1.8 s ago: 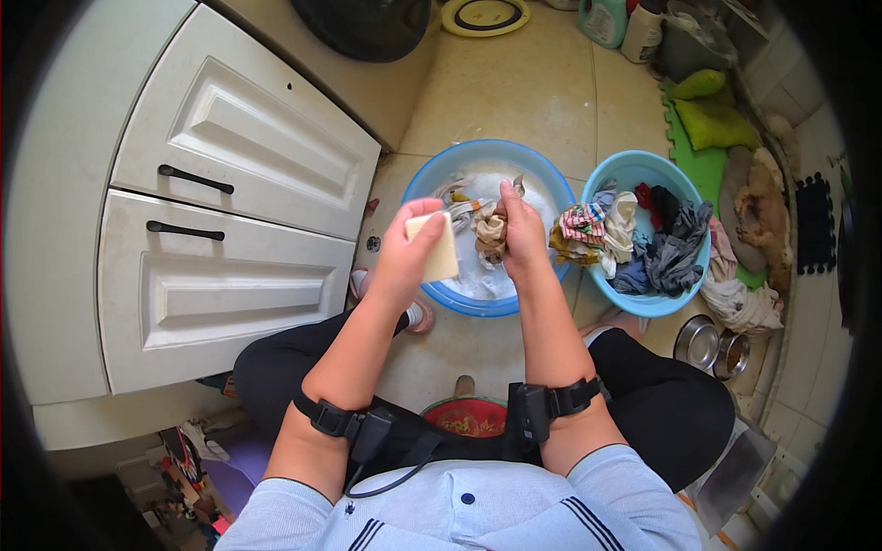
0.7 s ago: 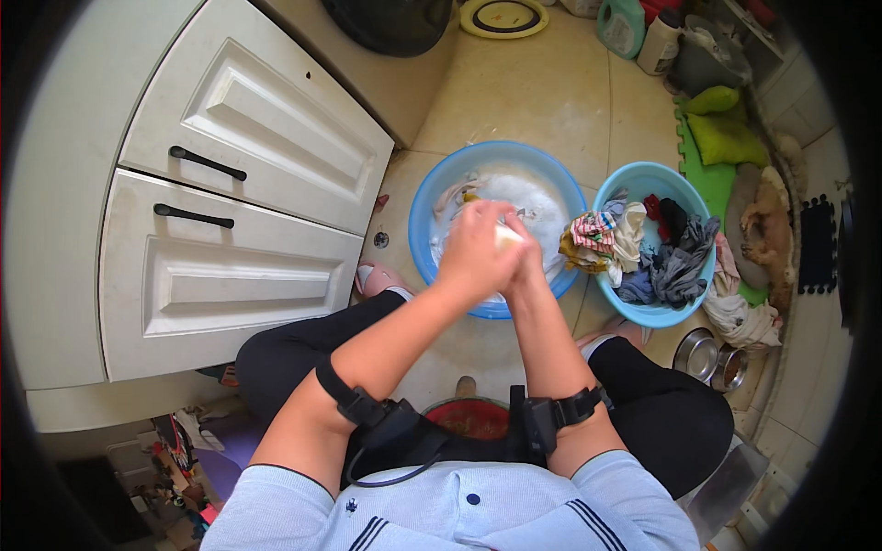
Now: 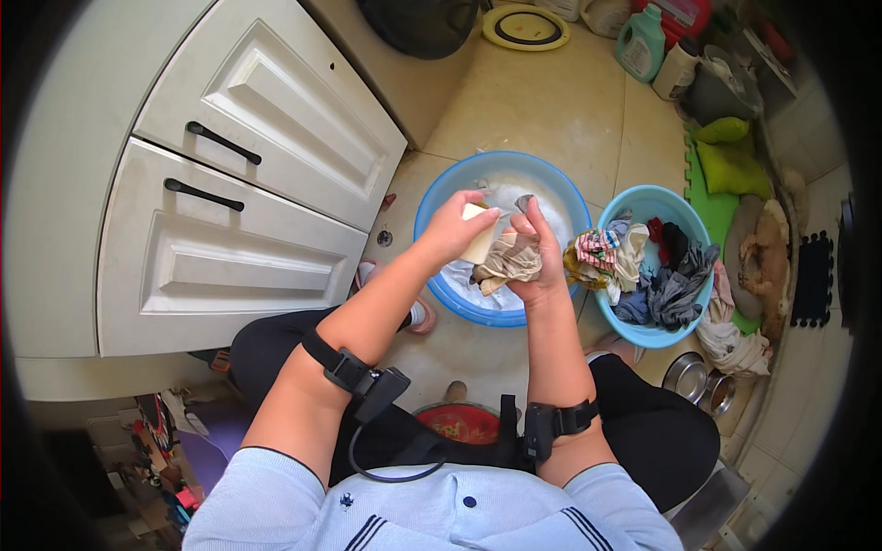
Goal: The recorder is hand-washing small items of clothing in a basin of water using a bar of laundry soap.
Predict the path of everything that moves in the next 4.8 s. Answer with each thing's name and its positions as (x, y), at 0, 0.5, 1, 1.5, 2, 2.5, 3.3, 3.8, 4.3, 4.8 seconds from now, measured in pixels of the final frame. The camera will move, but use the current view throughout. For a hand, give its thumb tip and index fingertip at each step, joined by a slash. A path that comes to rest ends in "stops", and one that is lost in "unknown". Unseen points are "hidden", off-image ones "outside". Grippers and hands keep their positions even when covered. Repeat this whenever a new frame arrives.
cream bar of laundry soap: (477, 234) (487, 243) (499, 254) (513, 251) (469, 235) (461, 245) (453, 232) (453, 260) (433, 271) (458, 276)
small beige and brown garment: (510, 258) (486, 270) (519, 233) (532, 228) (511, 235) (497, 257) (523, 238) (501, 247) (512, 232) (505, 230)
left hand: (496, 211)/(481, 198) (473, 235)/(503, 238) (519, 259)/(500, 228) (528, 252)/(504, 218) (483, 201)/(487, 199) (474, 204)/(497, 216) (449, 186)/(490, 185) (446, 220)/(490, 212) (445, 243)/(462, 242) (482, 261)/(493, 242)
right hand: (536, 202)/(524, 229) (489, 245)/(510, 235) (509, 220)/(498, 217) (514, 225)/(504, 205) (495, 238)/(504, 202) (497, 257)/(492, 208) (545, 232)/(536, 228) (508, 214)/(490, 210) (508, 231)/(504, 206) (491, 245)/(486, 212)

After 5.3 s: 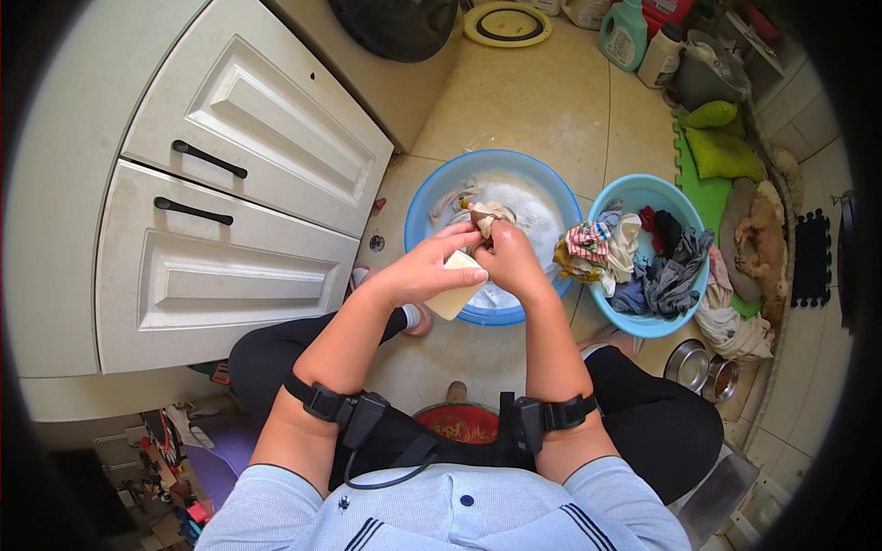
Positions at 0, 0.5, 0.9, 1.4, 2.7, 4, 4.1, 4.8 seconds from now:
cream bar of laundry soap: (456, 285) (446, 282) (439, 279) (441, 260) (471, 224) (445, 273) (445, 269) (445, 257)
small beige and brown garment: (488, 222) (485, 236) (501, 232) (511, 243) (475, 274) (499, 252) (501, 252) (492, 256)
left hand: (482, 274)/(485, 237) (473, 261)/(477, 236) (459, 252)/(470, 234) (430, 218)/(467, 217) (494, 224)/(476, 185) (439, 233)/(481, 244) (435, 227)/(480, 237) (420, 212)/(473, 218)
right hand: (480, 242)/(475, 219) (487, 232)/(484, 232) (514, 219)/(515, 222) (521, 220)/(502, 219) (495, 213)/(472, 214) (499, 226)/(488, 216) (496, 229)/(486, 219) (504, 207)/(488, 212)

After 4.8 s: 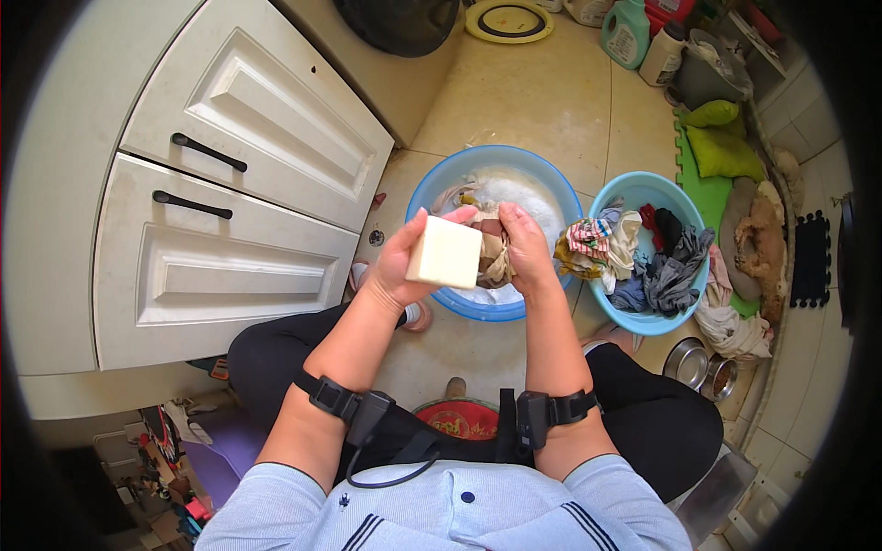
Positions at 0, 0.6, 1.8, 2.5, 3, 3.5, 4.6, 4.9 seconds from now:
cream bar of laundry soap: (445, 252) (443, 244) (490, 234) (476, 220) (482, 237) (481, 236) (449, 245) (464, 255)
small beige and brown garment: (492, 251) (500, 264) (505, 252) (479, 280) (483, 286) (481, 287) (462, 287) (468, 277)
left hand: (420, 206)/(473, 213) (418, 195)/(473, 204) (505, 235)/(491, 196) (502, 229)/(485, 182) (507, 242)/(485, 196) (506, 242)/(479, 193) (483, 253)/(456, 205) (494, 276)/(477, 217)
right hand: (503, 203)/(488, 208) (496, 223)/(478, 226) (521, 199)/(493, 209) (492, 215)/(469, 212) (498, 216)/(472, 214) (496, 216)/(467, 217) (472, 224)/(452, 215) (472, 235)/(456, 227)

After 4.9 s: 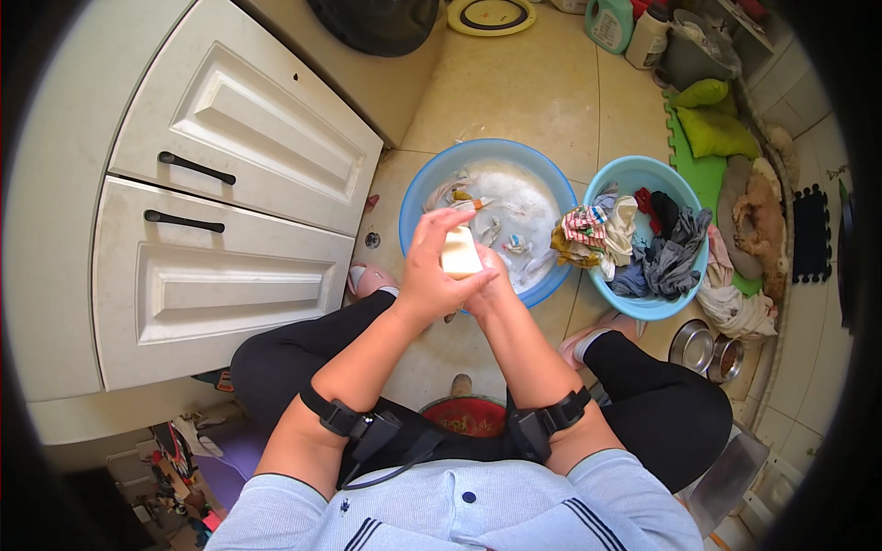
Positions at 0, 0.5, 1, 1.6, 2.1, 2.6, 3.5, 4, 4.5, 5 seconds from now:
cream bar of laundry soap: (459, 252) (445, 242) (435, 180) (463, 198) (458, 203) (420, 217) stops
small beige and brown garment: (465, 273) (474, 256) (484, 240) (548, 224) (536, 228) (528, 218) (522, 161) (512, 151) (497, 177) (490, 179)
left hand: (490, 271)/(469, 213) (474, 260)/(432, 208) (466, 192)/(429, 156) (464, 222)/(467, 183) (466, 224)/(448, 185) (507, 192)/(514, 195) (509, 147)/(516, 141) (517, 154)/(510, 149) (502, 136)/(511, 154) (486, 123)/(494, 136)
right hand: (466, 231)/(449, 224) (459, 231)/(447, 219) (487, 218)/(482, 201) (561, 196)/(547, 193) (548, 199)/(537, 194) (540, 189)/(530, 178) (546, 139)/(550, 117) (530, 126)/(539, 99) (558, 157)/(546, 138) (513, 184)/(526, 167)

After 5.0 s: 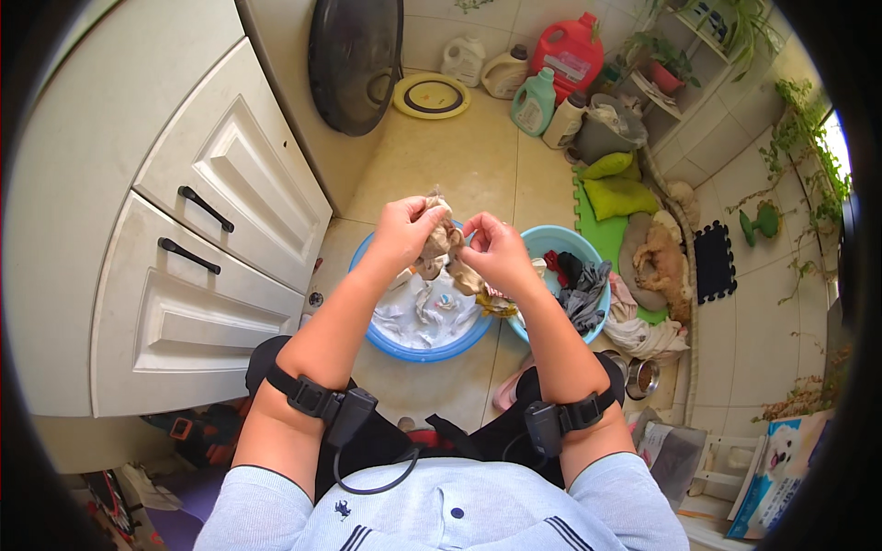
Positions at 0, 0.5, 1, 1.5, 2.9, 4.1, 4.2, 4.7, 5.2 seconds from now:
small beige and brown garment: (444, 249) (433, 244) (440, 246) (461, 243) (474, 262) (446, 289) (472, 257) (462, 276) (441, 243)
left hand: (446, 209)/(448, 218) (439, 204)/(443, 213) (452, 215)/(450, 222) (435, 198)/(435, 218) (473, 235)/(458, 263) (457, 217)/(446, 249) (474, 239)/(462, 268) (466, 228)/(452, 257) (433, 190)/(440, 224)
right hand: (459, 253)/(468, 240) (460, 240)/(470, 235) (452, 230)/(452, 238) (484, 231)/(478, 211) (466, 218)/(452, 234) (454, 225)/(437, 237) (465, 220)/(448, 232) (461, 219)/(440, 231) (464, 204)/(442, 225)

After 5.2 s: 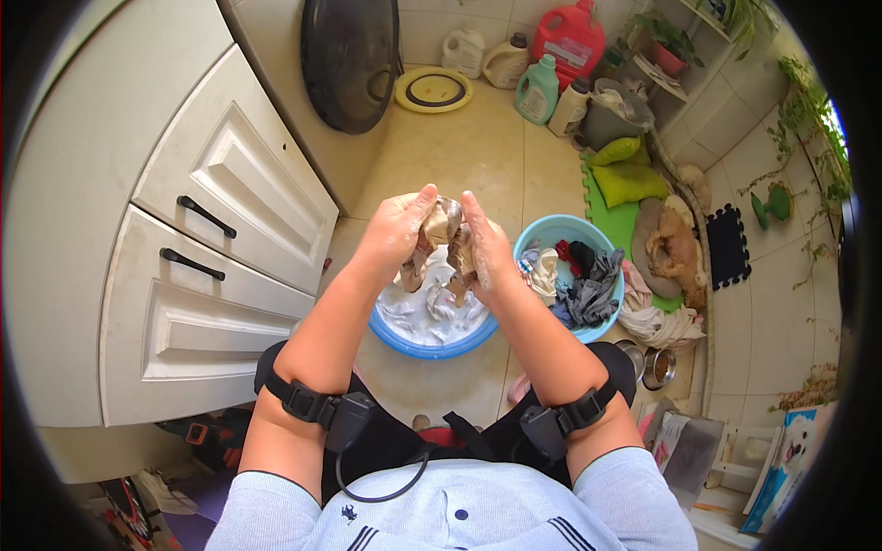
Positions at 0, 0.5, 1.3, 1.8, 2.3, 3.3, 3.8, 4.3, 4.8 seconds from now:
small beige and brown garment: (444, 238) (453, 240) (465, 270) (447, 278) (474, 253) (458, 275) (475, 250) (444, 275) (460, 264)
left hand: (432, 185)/(442, 219) (452, 205)/(445, 231) (474, 228)/(456, 255) (462, 222)/(449, 248) (476, 232)/(460, 255) (466, 223)/(454, 250) (482, 239)/(468, 262) (452, 220)/(443, 250) (460, 214)/(445, 250)
right hand: (466, 197)/(444, 220) (479, 191)/(469, 216) (474, 207)/(453, 222) (464, 212)/(450, 225) (472, 208)/(456, 218) (463, 213)/(445, 225) (468, 204)/(453, 221) (453, 217)/(439, 230) (477, 199)/(460, 213)

